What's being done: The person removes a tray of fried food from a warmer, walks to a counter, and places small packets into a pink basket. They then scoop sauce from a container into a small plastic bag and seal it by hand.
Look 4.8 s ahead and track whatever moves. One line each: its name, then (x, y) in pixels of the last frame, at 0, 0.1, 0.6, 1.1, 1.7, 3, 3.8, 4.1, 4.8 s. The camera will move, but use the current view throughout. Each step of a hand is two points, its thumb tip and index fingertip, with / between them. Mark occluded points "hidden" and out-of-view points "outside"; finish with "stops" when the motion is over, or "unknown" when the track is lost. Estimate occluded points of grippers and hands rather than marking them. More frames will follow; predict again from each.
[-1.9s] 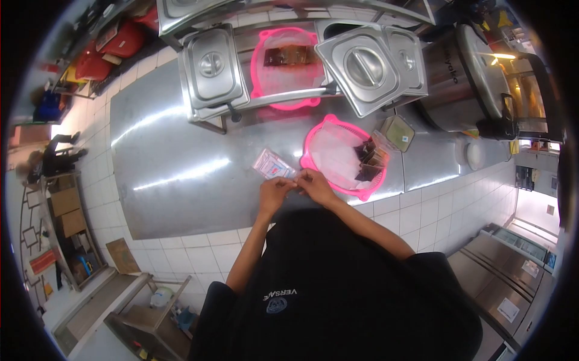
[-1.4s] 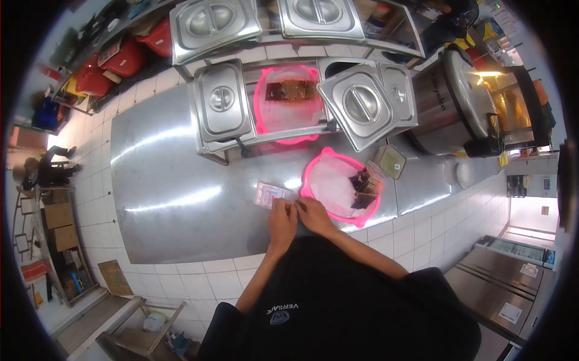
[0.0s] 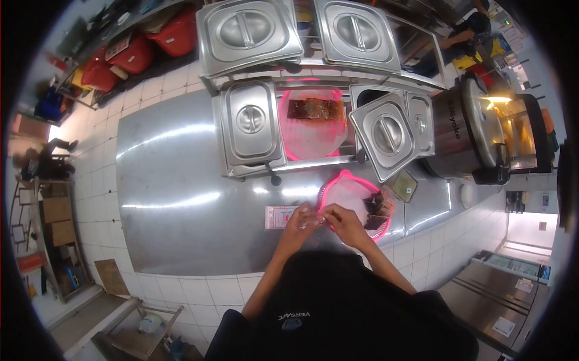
small clear plastic bag: (315, 219) (310, 226) (286, 227) (289, 228) (279, 230) (280, 217) stops
left hand: (314, 220)/(311, 212) (312, 221)/(312, 219) (288, 229)/(289, 226) (289, 227)/(286, 225) (273, 227)/(275, 225) (278, 222)/(282, 218) (279, 222)/(282, 216) (274, 224)/(276, 217) (277, 223)/(277, 218)
right hand: (326, 214)/(324, 212) (318, 206)/(316, 201) (252, 118)/(256, 116) (247, 113)/(254, 103) (345, 21)/(356, 11) (359, 28)/(361, 17) (260, 21)/(262, 12) (238, 23)/(243, 15) (247, 18)/(250, 11)

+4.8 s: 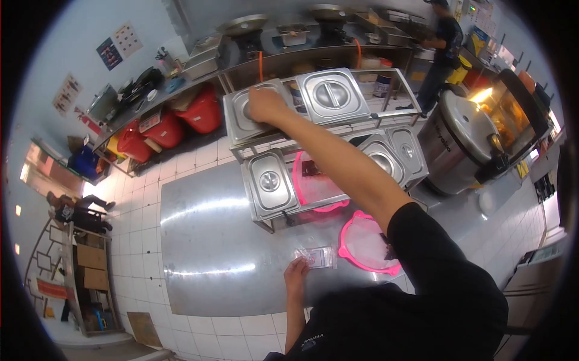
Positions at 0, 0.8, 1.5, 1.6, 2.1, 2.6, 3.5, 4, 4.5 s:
small clear plastic bag: (302, 257) (332, 258) (376, 202) (372, 201) (361, 200) (356, 197) (283, 250) (283, 264) (358, 261)
narrow steel pan lid: (407, 151) (402, 142) (403, 137) (403, 138) (405, 139) (405, 144) (408, 150) stops
square steel pan lid: (382, 161) (382, 161) (386, 170) (386, 170) (373, 169) (373, 169) (360, 258) (299, 269) (299, 270)
left hand: (302, 261)/(302, 258) (332, 251)/(335, 250) (375, 203)/(374, 201) (371, 200)/(371, 198) (357, 203)/(360, 201) (355, 203)/(356, 200) (281, 257)/(280, 252) (284, 269)/(279, 264) (358, 266)/(355, 261)
right hand: (254, 105)/(255, 99) (406, 153)/(409, 148) (406, 146)/(409, 140) (408, 145)/(410, 139) (409, 144)/(410, 138) (401, 153)/(403, 147) (378, 246)/(370, 247) (323, 271)/(317, 269) (361, 265)/(362, 265)

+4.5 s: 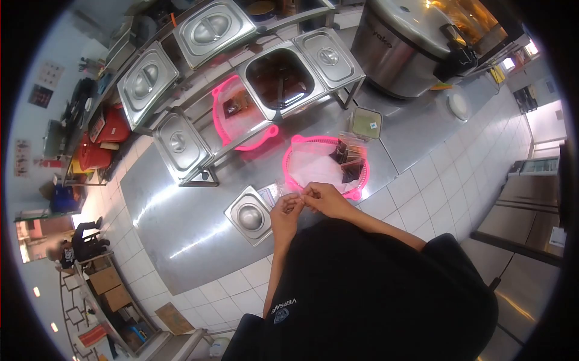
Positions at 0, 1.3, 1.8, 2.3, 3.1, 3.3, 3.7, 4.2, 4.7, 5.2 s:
small clear plastic bag: (299, 196) (317, 200) (322, 195) (323, 191) (313, 200) (322, 207) (319, 212) (320, 210) (311, 204) (302, 207)
square steel pan lid: (213, 28) (213, 28) (213, 28) (213, 28) (213, 28) (209, 26) (207, 20) outside outside outside
left hand: (302, 202)/(297, 196) (311, 200)/(310, 203) (318, 193)/(327, 198) (318, 194)/(315, 194) (323, 205)/(321, 190) (329, 210)/(325, 195) (317, 216)/(320, 200) (313, 209)/(321, 198) (311, 206)/(310, 193) (303, 207)/(299, 191)
right hand: (303, 200)/(305, 200) (327, 210)/(324, 206) (332, 201)/(329, 200) (335, 187)/(328, 184) (274, 150)/(275, 145) (202, 32)/(205, 22) (199, 19)/(203, 16) outside outside outside

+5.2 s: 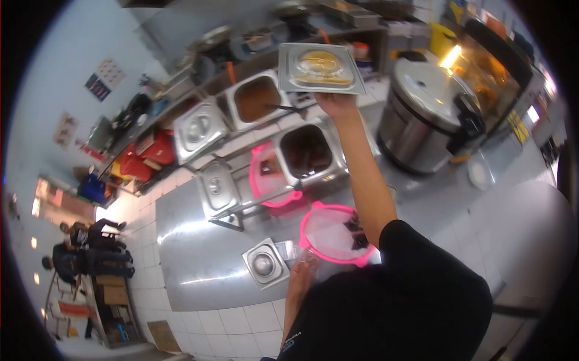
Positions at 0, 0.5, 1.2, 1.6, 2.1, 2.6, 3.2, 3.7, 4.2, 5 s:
small clear plastic bag: (307, 263) (317, 250) (313, 245) (312, 229) (305, 256) (307, 249) (305, 257) (253, 208) (239, 119) (246, 109)
square steel pan lid: (320, 68) (429, 217) (428, 214) (416, 203) (420, 201) stops
black sauce ladle: (288, 108) (288, 108) (288, 108) (288, 108) (288, 108) (288, 108) (268, 84) (276, 94) (278, 82) (270, 78)
left hand: (307, 263)/(307, 249) (317, 253)/(317, 239) (316, 247)/(311, 234) (323, 238)/(309, 216) (315, 261)/(315, 245) (302, 247)/(311, 240) (299, 261)/(309, 249) (265, 211)/(247, 193) (251, 121)/(231, 112) (257, 106)/(235, 98)
right hand: (345, 74)/(331, 67) (439, 216)/(433, 210) (438, 225)/(436, 221) (408, 218)/(407, 219) (316, 256)/(306, 254) (288, 110)/(303, 97) (268, 65)/(271, 66) (306, 76)/(300, 80) (311, 72)/(305, 73) (305, 57)/(298, 63)

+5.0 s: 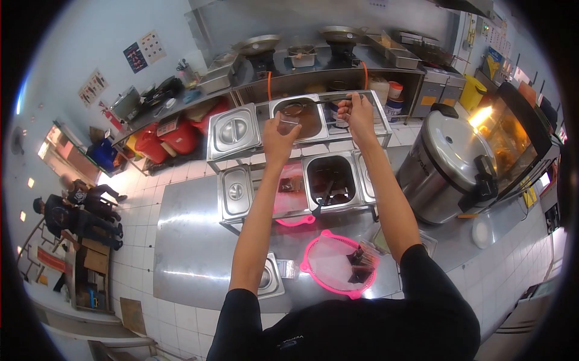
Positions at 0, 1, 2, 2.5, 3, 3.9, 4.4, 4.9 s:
small clear plastic bag: (288, 126) (285, 128) (324, 223) (332, 250) (331, 276) hidden hidden hidden
black sauce ladle: (317, 103) (315, 113) (313, 137) (313, 137) (313, 137) hidden hidden hidden
left hand: (300, 127)/(279, 113) (292, 126)/(280, 113) (315, 216)/(315, 212) (327, 245)/(328, 242) (330, 273)/(329, 273) (293, 305)/(290, 300) outside outside
right hand: (355, 93)/(347, 96) (340, 101)/(339, 103) (335, 215)/(335, 209) (337, 243)/(337, 242) (335, 276)/(337, 274) (357, 238)/(360, 238) (276, 290)/(276, 282) (257, 333)/(259, 331)

